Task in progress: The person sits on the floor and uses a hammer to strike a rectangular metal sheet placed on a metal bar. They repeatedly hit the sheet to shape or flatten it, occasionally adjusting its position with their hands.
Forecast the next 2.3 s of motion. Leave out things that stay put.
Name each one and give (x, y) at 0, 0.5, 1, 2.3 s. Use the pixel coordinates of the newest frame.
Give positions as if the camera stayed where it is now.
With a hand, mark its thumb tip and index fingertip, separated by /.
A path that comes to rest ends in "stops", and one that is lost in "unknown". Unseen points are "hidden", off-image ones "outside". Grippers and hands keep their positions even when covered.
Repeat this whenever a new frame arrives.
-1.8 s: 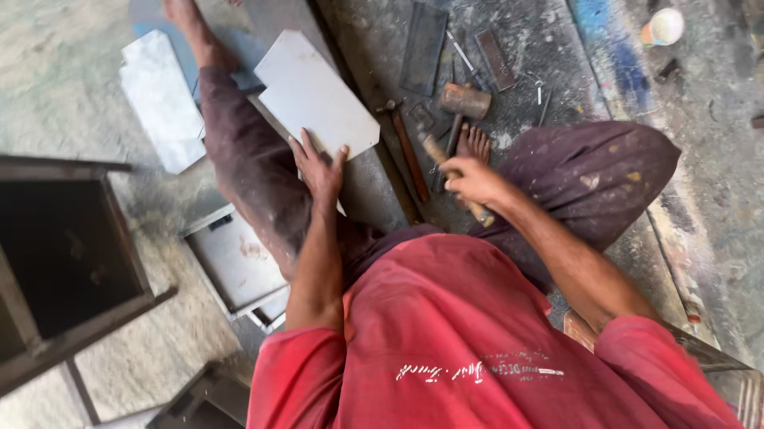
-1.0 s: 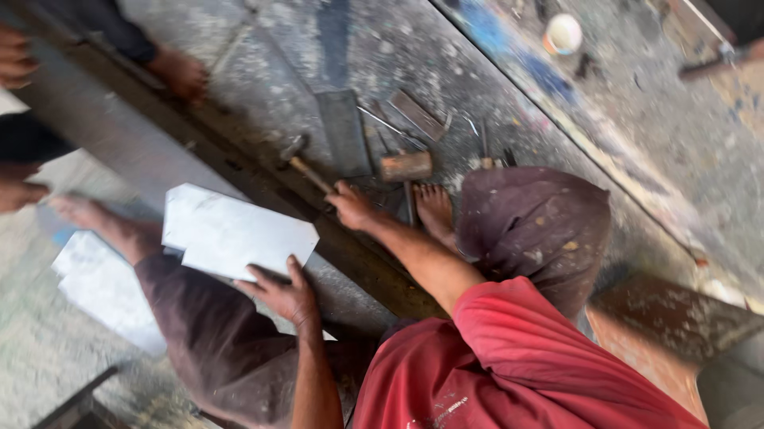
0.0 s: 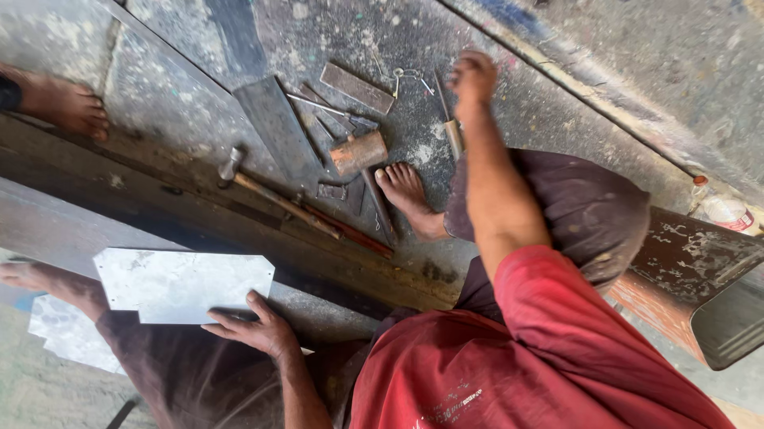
notched silver metal sheet: (184, 285) (176, 294) (191, 289) (198, 276)
left hand: (251, 294)/(207, 311) (248, 303)/(205, 321) (260, 305)/(216, 325) (271, 292)/(226, 314)
right hand: (460, 48)/(459, 38) (494, 97)/(493, 94) (398, 119)/(401, 118) (320, 122)/(330, 119)

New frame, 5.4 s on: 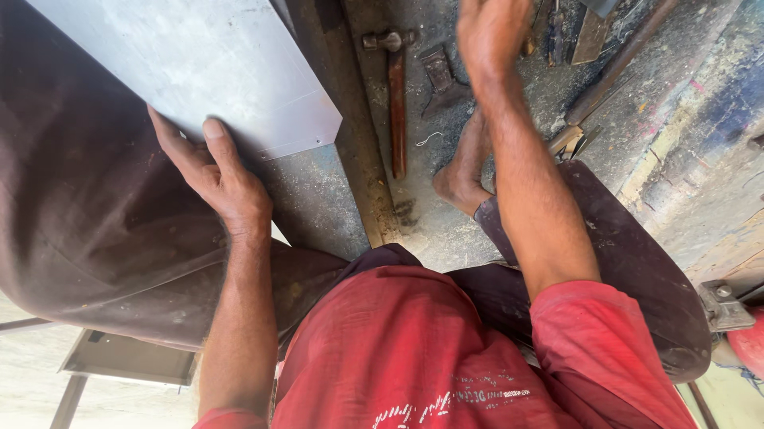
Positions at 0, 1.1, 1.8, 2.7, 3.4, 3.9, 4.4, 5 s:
notched silver metal sheet: (203, 60) (261, 37) (299, 44) (335, 41) (285, 3) outside outside outside
red-handled ball-peen hammer: (396, 101) (389, 240) (354, 187) (286, 149) (215, 21) outside (377, 212) (387, 236)
dark rectangular metal plate: (600, 6) hidden hidden outside stops
left hand: (211, 126)/(158, 106) (206, 96)/(151, 54) (203, 81)/(189, 40) (215, 77)/(222, 48) (215, 74)/(174, 30) (197, 72)/(151, 27) (146, 108)/(89, 66) (247, 254)/(245, 241)
right hand: outside (404, 273)/(406, 247) (380, 220)/(379, 194) (334, 188)/(315, 160) (198, 46)/outside (194, 36)/outside (397, 237)/(388, 195) (430, 269)/(423, 237)

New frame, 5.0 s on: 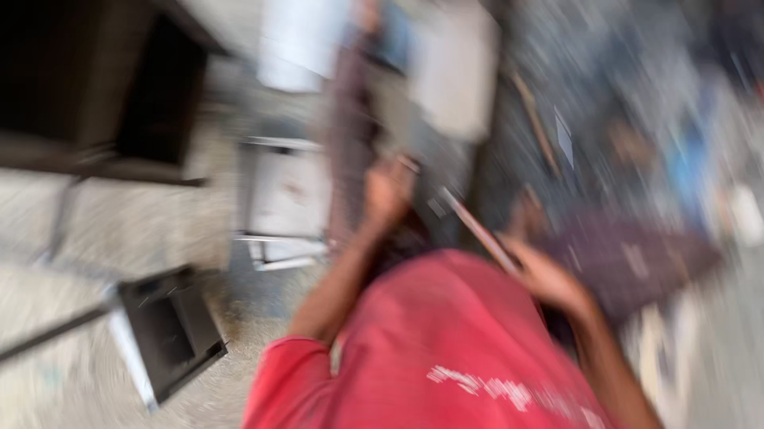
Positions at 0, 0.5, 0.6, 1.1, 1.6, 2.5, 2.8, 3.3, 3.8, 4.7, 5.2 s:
notched silver metal sheet: (456, 69) (456, 69) (456, 69) (456, 69) (456, 69) (456, 69) (456, 69) (456, 69) (456, 69) (456, 69) (450, 115)
red-handled ball-peen hammer: (477, 230) (483, 273) (478, 272) (494, 252) (444, 216) (441, 210) (441, 210) (441, 210) (441, 210) (484, 208) (483, 206)
small dark metal block: (730, 249) (730, 249) hidden hidden hidden (752, 246) (746, 252) outside (505, 205) (395, 111) (401, 101)
left hand: (407, 170)/(407, 165) (450, 188)/(451, 178) (448, 196)/(448, 187) (444, 218)/(437, 211) (437, 171)/(431, 164) (426, 162)/(406, 158) (425, 162)/(404, 159) (443, 154)/(431, 138) (509, 215)/(497, 215) (399, 106)/(400, 114) (407, 98)/(406, 101)
right hand: (506, 270)/(502, 241) (501, 309)/(500, 284) (498, 311)/(498, 288) (517, 287)/(514, 272) (467, 258)/(465, 254) (729, 242)/(749, 232) (749, 240)/(752, 238) outside (512, 205)/(514, 191) (502, 235)/(499, 230) (478, 131)/(480, 125)

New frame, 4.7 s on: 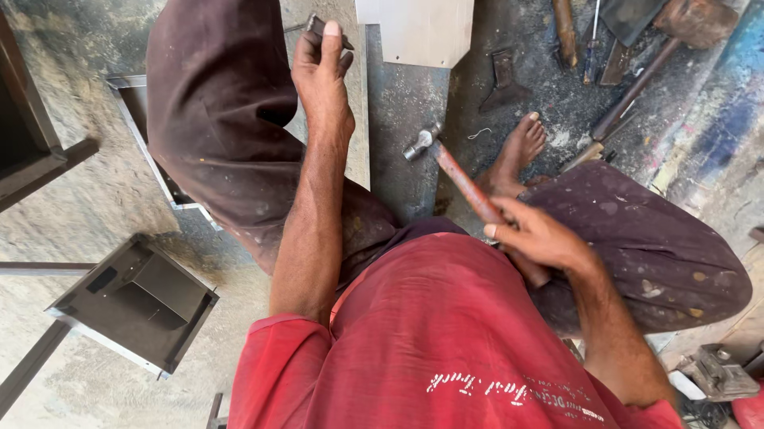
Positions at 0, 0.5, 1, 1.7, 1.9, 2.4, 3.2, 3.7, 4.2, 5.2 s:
notched silver metal sheet: (420, 26) (422, 27) (439, 26) hidden hidden hidden hidden hidden hidden hidden
red-handled ball-peen hammer: (468, 191) (467, 191) (467, 191) (513, 138) (548, 113) (575, 69) (577, 56) (566, 67) (471, 50) (583, 82)
small dark metal block: (327, 36) (334, 20) (337, 10) hidden hidden hidden hidden hidden hidden (371, 58)
left hand: (332, 30)/(337, 36) (342, 19)/(343, 15) (361, 5)/(361, 5) (370, 13)/(369, 47) (370, 14)/(371, 49) (375, 20)/(372, 54) (383, 21)/(375, 53) (390, 25)/(381, 56) (392, 35)/(386, 55) (397, 42)/(391, 51)
right hand: (488, 228)/(486, 207) (466, 55)/(469, 38) (510, 16)/(506, 16) (515, 184)/(519, 153) (541, 159)/(553, 126) (566, 131)/(597, 87) (566, 89)/(596, 50) (558, 104)/(585, 65) (495, 96)/(500, 55) (569, 121)/(605, 77)

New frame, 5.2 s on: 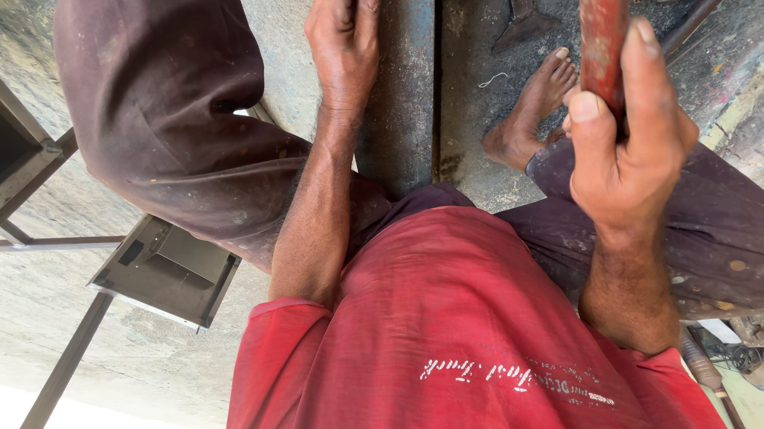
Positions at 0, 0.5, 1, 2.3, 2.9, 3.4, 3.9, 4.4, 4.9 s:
red-handled ball-peen hammer: (603, 54) outside (479, 0) (571, 46) (650, 71) (560, 45) (578, 50) (546, 98) (580, 57)
small dark metal block: (344, 12) outside hidden outside hidden hidden hidden hidden (344, 14)
left hand: outside outside outside outside outside outside outside/(358, 7) outside/(370, 7) (366, 3)/outside
right hand: (582, 103)/(636, 45) (565, 32)/outside (500, 69)/(512, 14) (564, 93)/(601, 40) (598, 135)/(657, 82) (550, 82)/(587, 31) (569, 87)/(610, 31) (520, 108)/(545, 70) (565, 96)/(597, 48)

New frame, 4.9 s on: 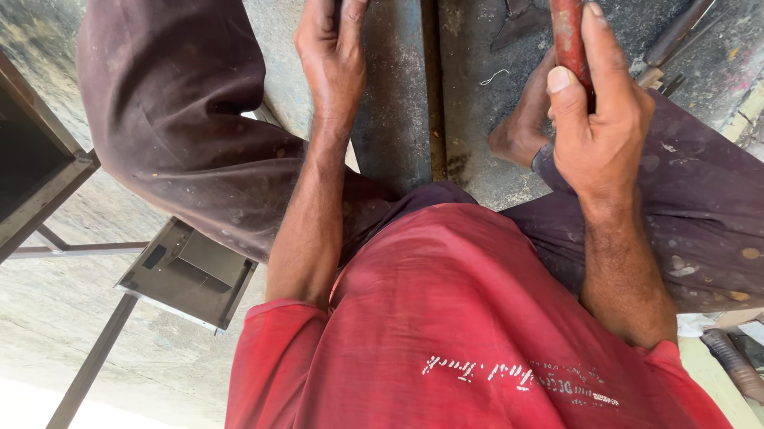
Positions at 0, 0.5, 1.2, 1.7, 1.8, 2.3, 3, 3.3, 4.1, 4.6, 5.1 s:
red-handled ball-peen hammer: (568, 38) (569, 58) (446, 51) (525, 59) (529, 43) (516, 47) (528, 26) outside outside outside outside
small dark metal block: (334, 12) (333, 27) (352, 26) outside outside outside outside outside outside hidden hidden
left hand: outside (357, 7)/(355, 20) (363, 9)/(360, 2) outside outside outside outside outside outside outside outside
right hand: (556, 79)/(585, 27) (560, 90)/(592, 36) (475, 109)/(479, 62) (526, 118)/(542, 69) (530, 108)/(545, 59) (521, 103)/(535, 55) (534, 96)/(554, 42) (539, 73)/(568, 12) outside outside outside

